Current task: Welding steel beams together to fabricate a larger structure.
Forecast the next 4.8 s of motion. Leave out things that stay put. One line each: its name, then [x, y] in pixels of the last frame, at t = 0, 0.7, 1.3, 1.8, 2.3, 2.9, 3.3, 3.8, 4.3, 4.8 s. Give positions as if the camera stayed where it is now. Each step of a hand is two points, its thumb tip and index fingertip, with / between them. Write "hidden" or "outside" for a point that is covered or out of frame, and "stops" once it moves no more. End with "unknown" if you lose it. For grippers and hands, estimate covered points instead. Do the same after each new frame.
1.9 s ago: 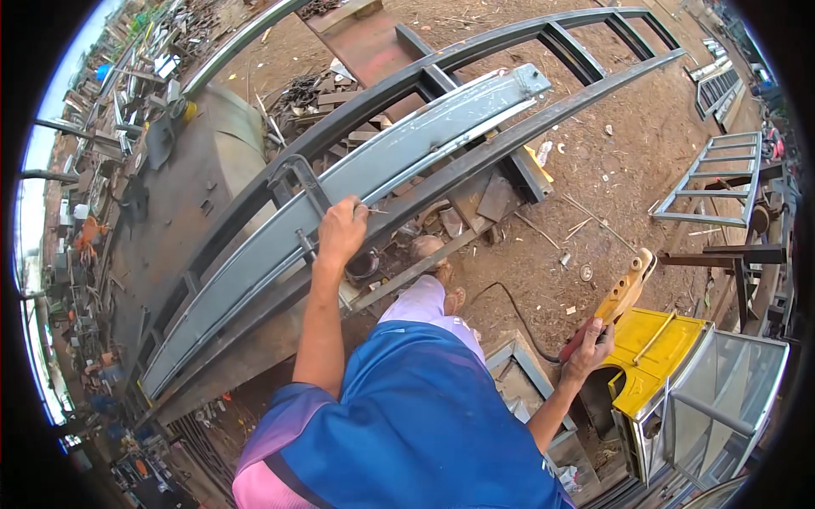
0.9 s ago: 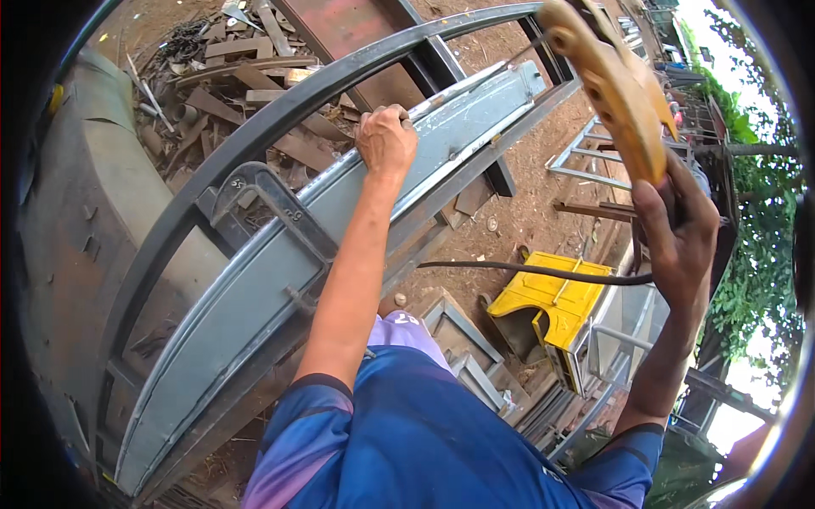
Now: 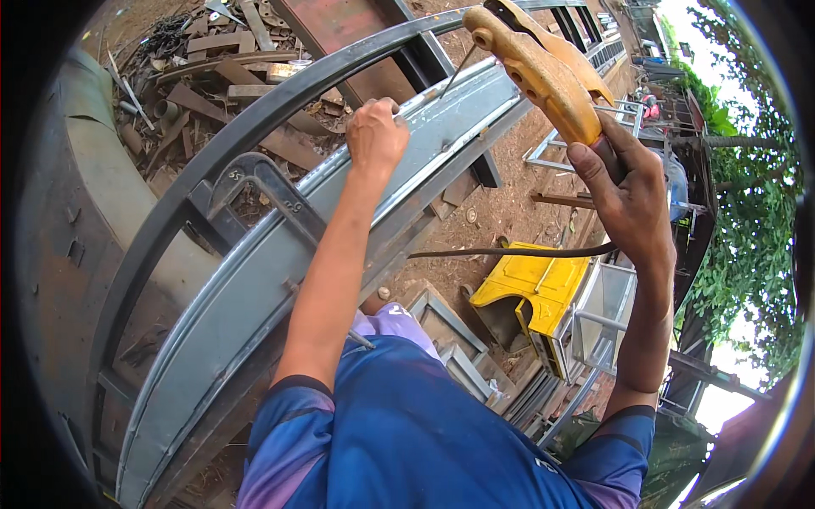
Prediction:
yellow welding electrode holder: [563, 97] [511, 95] [501, 95] [500, 100] [502, 100] [497, 100] [507, 97] [496, 104] [514, 104] [504, 106]
left hand: [395, 117]/[392, 112] [421, 306]/[418, 301] [417, 301]/[414, 296] [416, 300]/[413, 294] stops
right hand: [575, 152]/[587, 119] [530, 148]/[542, 113] [519, 151]/[534, 117] [514, 154]/[529, 116] [521, 154]/[535, 132] [517, 155]/[530, 113] [524, 153]/[541, 118] [513, 159]/[531, 120] [530, 160]/[546, 132] [523, 162]/[536, 133]

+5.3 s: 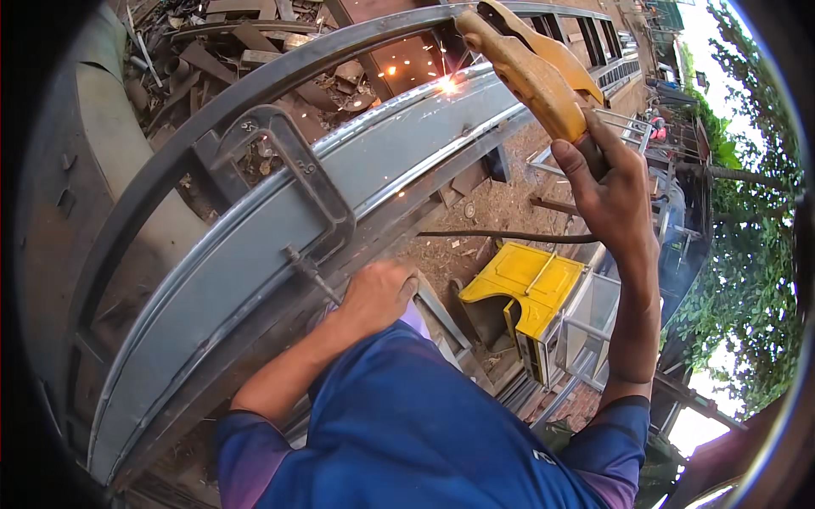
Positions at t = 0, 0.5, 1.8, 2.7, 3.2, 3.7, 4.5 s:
yellow welding electrode holder: [549, 92] [541, 94] [555, 88] [556, 107] [556, 108] [555, 109] [548, 109]
right hand: [559, 146]/[577, 117] [550, 150]/[568, 119] [564, 149]/[582, 119] [559, 159]/[576, 132] [555, 163]/[571, 131] [560, 161]/[577, 133] [553, 161]/[568, 135]

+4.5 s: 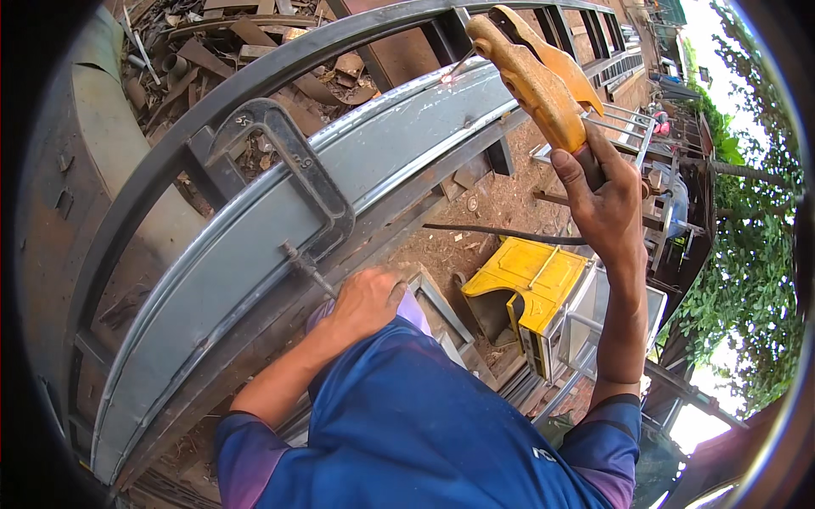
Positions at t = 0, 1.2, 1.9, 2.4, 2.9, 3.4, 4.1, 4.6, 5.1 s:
yellow welding electrode holder: [551, 99] [546, 204] [335, 202] [299, 149] [338, 135] [339, 132] [320, 138] [336, 134] [335, 137]
left hand: [402, 288]/[400, 280] [483, 287]/[470, 236] [355, 255]/[344, 226] [311, 186]/[301, 165] [338, 170]/[324, 162] unknown
right hand: [558, 154]/[573, 127] [522, 255]/[514, 226] [369, 263]/[349, 214] [315, 201]/[299, 174] [338, 192]/[322, 181] [340, 187]/[323, 175] [331, 193]/[316, 183] [336, 191]/[318, 184] [338, 192]/[318, 183]

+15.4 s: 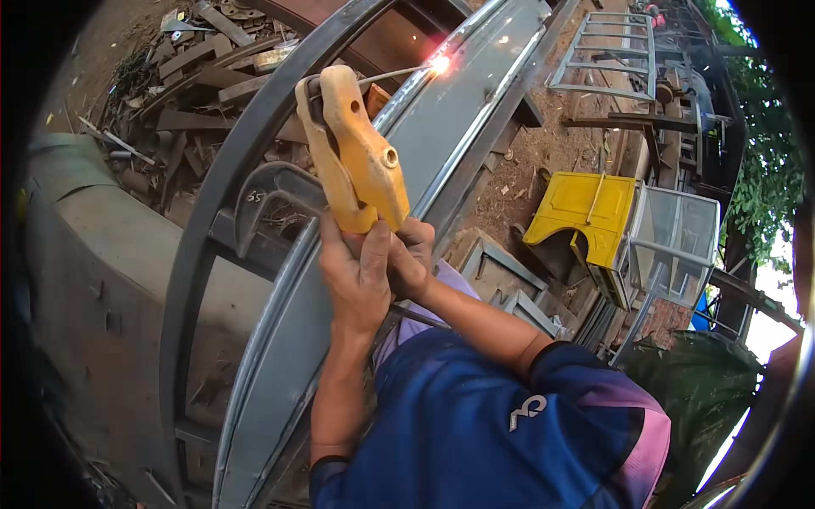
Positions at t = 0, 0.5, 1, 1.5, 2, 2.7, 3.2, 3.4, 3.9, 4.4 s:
yellow welding electrode holder: [363, 169] [353, 175] [361, 171] [369, 166] [368, 167] [369, 165] [363, 165] [362, 167] [353, 198] [585, 225]
left hand: [378, 224]/[358, 207] [374, 226]/[354, 209] [382, 224]/[361, 209] [384, 221]/[360, 204] [383, 220]/[360, 204] [384, 217]/[360, 206] [381, 219]/[359, 204] [383, 223]/[363, 208] [387, 249]/[365, 222] [534, 293]/[526, 275]
right hand: [383, 232]/[362, 226] [381, 231]/[361, 231] [385, 230]/[363, 229] [386, 230]/[366, 229] [387, 229]/[364, 221] [386, 227]/[365, 227] [386, 228]/[364, 223] [381, 235]/[363, 228] [404, 254]/[374, 235] [564, 278]/[550, 250]

